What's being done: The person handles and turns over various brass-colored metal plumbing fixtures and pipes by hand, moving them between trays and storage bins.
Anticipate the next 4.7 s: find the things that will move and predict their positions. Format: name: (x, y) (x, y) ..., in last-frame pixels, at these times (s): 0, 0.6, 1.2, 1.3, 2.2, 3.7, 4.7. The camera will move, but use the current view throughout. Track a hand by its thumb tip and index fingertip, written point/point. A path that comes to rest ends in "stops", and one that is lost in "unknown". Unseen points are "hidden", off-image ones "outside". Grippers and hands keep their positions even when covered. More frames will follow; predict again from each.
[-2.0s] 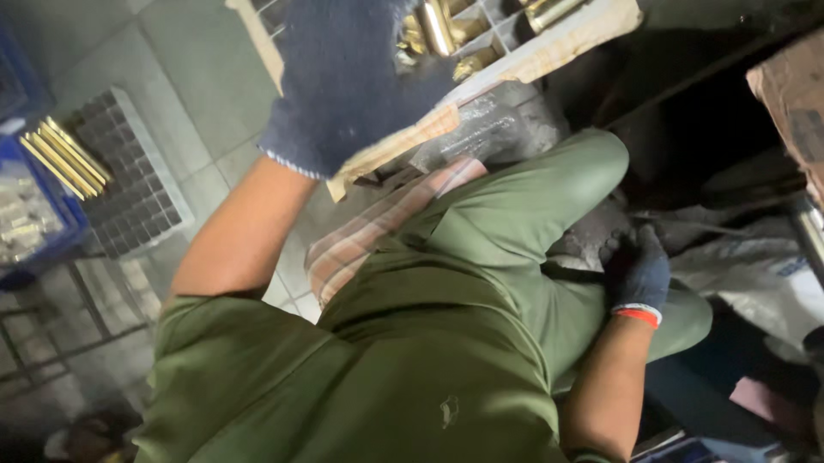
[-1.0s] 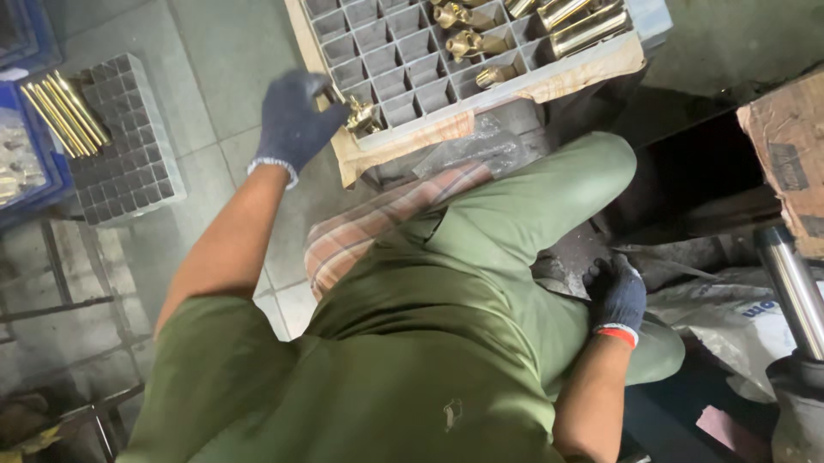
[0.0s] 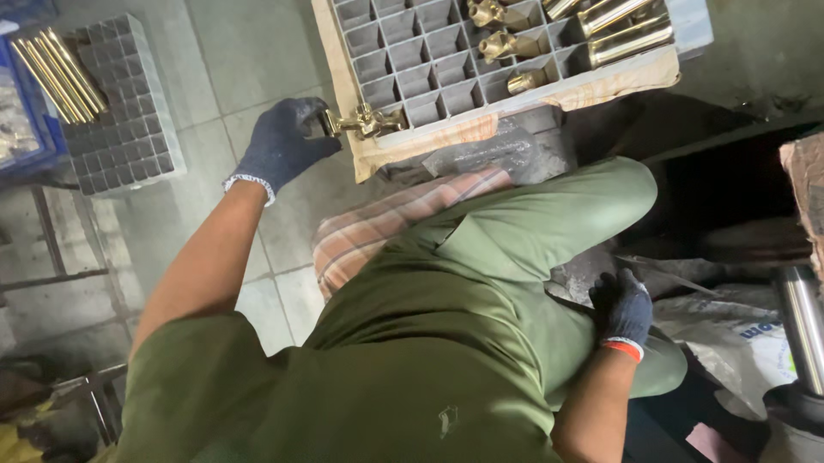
polished brass mixer faucet body: (363, 122) (359, 124) (424, 99) (425, 99) (446, 104) (436, 106) (438, 105)
left hand: (336, 146)/(318, 105) (336, 145)/(318, 109) (414, 101)/(392, 68) (418, 97)/(398, 68) (431, 79)/(439, 85) (373, 115)/(403, 118) (405, 129)/(388, 91)
right hand: (596, 287)/(609, 282) (592, 285)/(609, 281) (595, 282)/(609, 288) (589, 285)/(602, 290) (591, 283)/(598, 286) (612, 270)/(607, 271) (606, 271)/(598, 271)

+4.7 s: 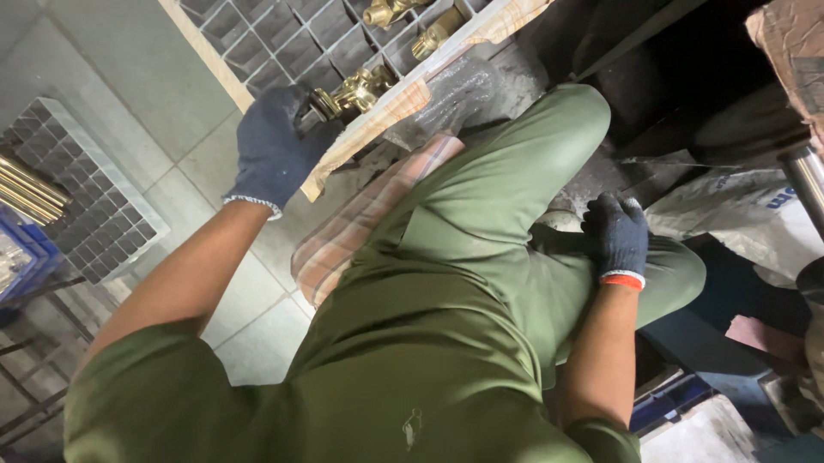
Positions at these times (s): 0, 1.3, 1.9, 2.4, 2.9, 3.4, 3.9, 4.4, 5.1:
polished brass mixer faucet body: (357, 90) (359, 93) (325, 143) stops
brass mixer faucet body: hidden hidden outside outside outside outside outside (823, 395) (756, 234)
left hand: (336, 125)/(305, 91) (347, 129)/(318, 105) (490, 163)/(476, 158) (532, 231)/(516, 223) (525, 236)/(503, 219) (536, 245)/(526, 223) (586, 308)/(587, 285) (642, 314)/(635, 295) (690, 195)/(676, 181)
right hand: (599, 198)/(591, 200) (604, 204)/(601, 203) (596, 209)/(596, 202) (563, 392)/(550, 381) (623, 443)/(603, 432) outside outside (671, 405)/(646, 375) (712, 244)/(703, 238)

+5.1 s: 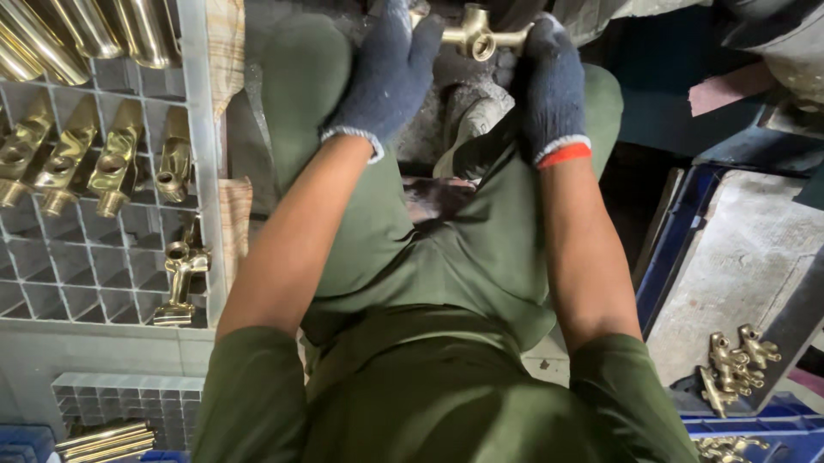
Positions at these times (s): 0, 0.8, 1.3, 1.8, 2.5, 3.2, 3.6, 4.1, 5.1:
brass mixer faucet body: (475, 35) (501, 11) (482, 14) (506, 63) (512, 5) (528, 18) (536, 6) (526, 28) (501, 24)
left hand: (437, 24)/(422, 17) outside (450, 5)/(450, 2) (435, 53)/(446, 33) (442, 1)/(454, 8) (495, 62)/(494, 79) (519, 81)/(508, 100) (496, 76)/(499, 72) (426, 22)/(437, 5)
right hand: (527, 33)/(518, 32) (481, 71)/(466, 72) (488, 73)/(469, 82) (534, 114)/(525, 100) (563, 21)/outside outside outside outside/(542, 4) (577, 1)/(553, 30)

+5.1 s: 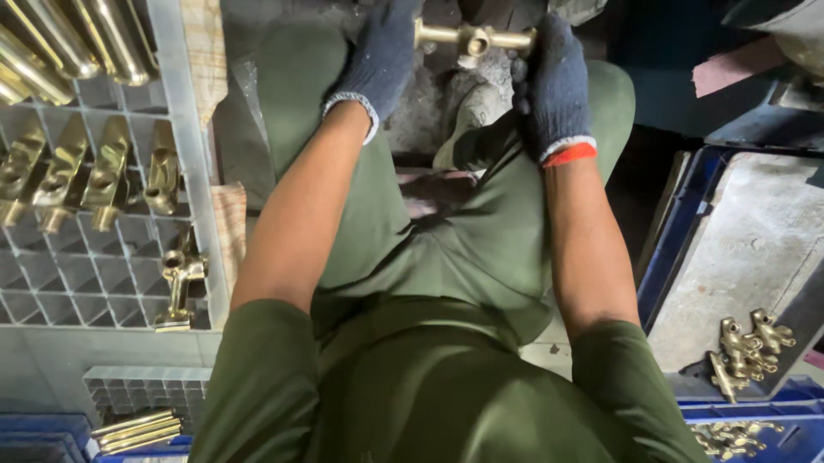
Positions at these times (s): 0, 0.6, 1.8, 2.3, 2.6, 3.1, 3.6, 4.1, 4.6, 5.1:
brass mixer faucet body: (474, 39) hidden (466, 6) (486, 12) (465, 0) (492, 40) (473, 3) (489, 27) (496, 28) (496, 64)
left hand: (404, 29)/(414, 11) (492, 152)/(524, 76) (431, 24)/(417, 11) unknown
right hand: (551, 13)/(529, 42) (515, 136)/(544, 65) (495, 19)/(499, 11) (487, 51)/(474, 54) (472, 54)/(459, 59) (530, 54)/(523, 44) (528, 16)/outside outside outside outside/(530, 22)

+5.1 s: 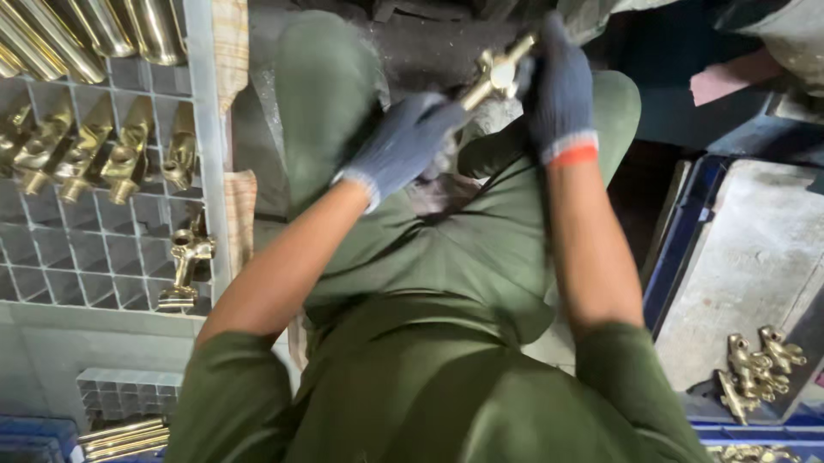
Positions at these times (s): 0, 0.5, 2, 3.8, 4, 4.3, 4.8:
brass mixer faucet body: (497, 75) (448, 157) (455, 46) (486, 71) (480, 58) (469, 65) (467, 67)
left hand: (457, 116)/(457, 128) (361, 166)/(379, 118) (388, 62)/(396, 58) (430, 66)/(423, 67) (416, 68)/(411, 69) (418, 66)/(413, 64) (410, 69)/(406, 63)
right hand: (549, 12)/(532, 34) (521, 177)/(541, 134) (520, 30)/(501, 57) (546, 74)/(528, 70) (538, 48)/(523, 52) (503, 64)/(511, 50) (528, 44)/(510, 73)

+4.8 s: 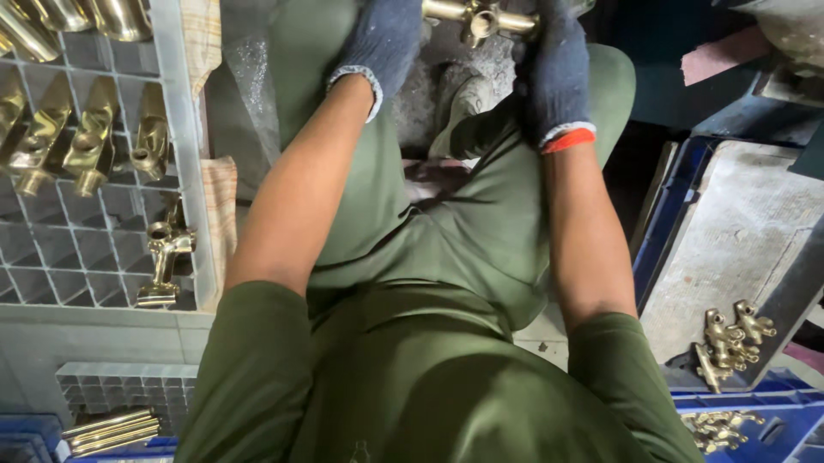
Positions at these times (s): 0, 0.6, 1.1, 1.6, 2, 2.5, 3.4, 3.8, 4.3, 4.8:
brass mixer faucet body: (482, 18) (460, 20) (480, 131) (503, 155) (517, 168) (514, 177) (459, 141) (466, 151) (467, 144) (453, 91)
left hand: (414, 18)/(409, 10) (404, 22)/outside (408, 139)/(407, 90) (458, 190)/(449, 122) (519, 271)/(538, 183) (490, 262)/(509, 188) (379, 155)/(377, 88) (375, 155)/(387, 126) (386, 155)/(393, 133) (374, 98)/(384, 73)
right hand: outside/(532, 27) outside/(510, 10) (559, 135)/(542, 89) (541, 162)/(562, 121) (554, 159)/(537, 113) (555, 167)/(543, 119) (541, 189)/(570, 132) (577, 142)/(544, 139) (567, 160)/(542, 130) (536, 95)/(524, 71)

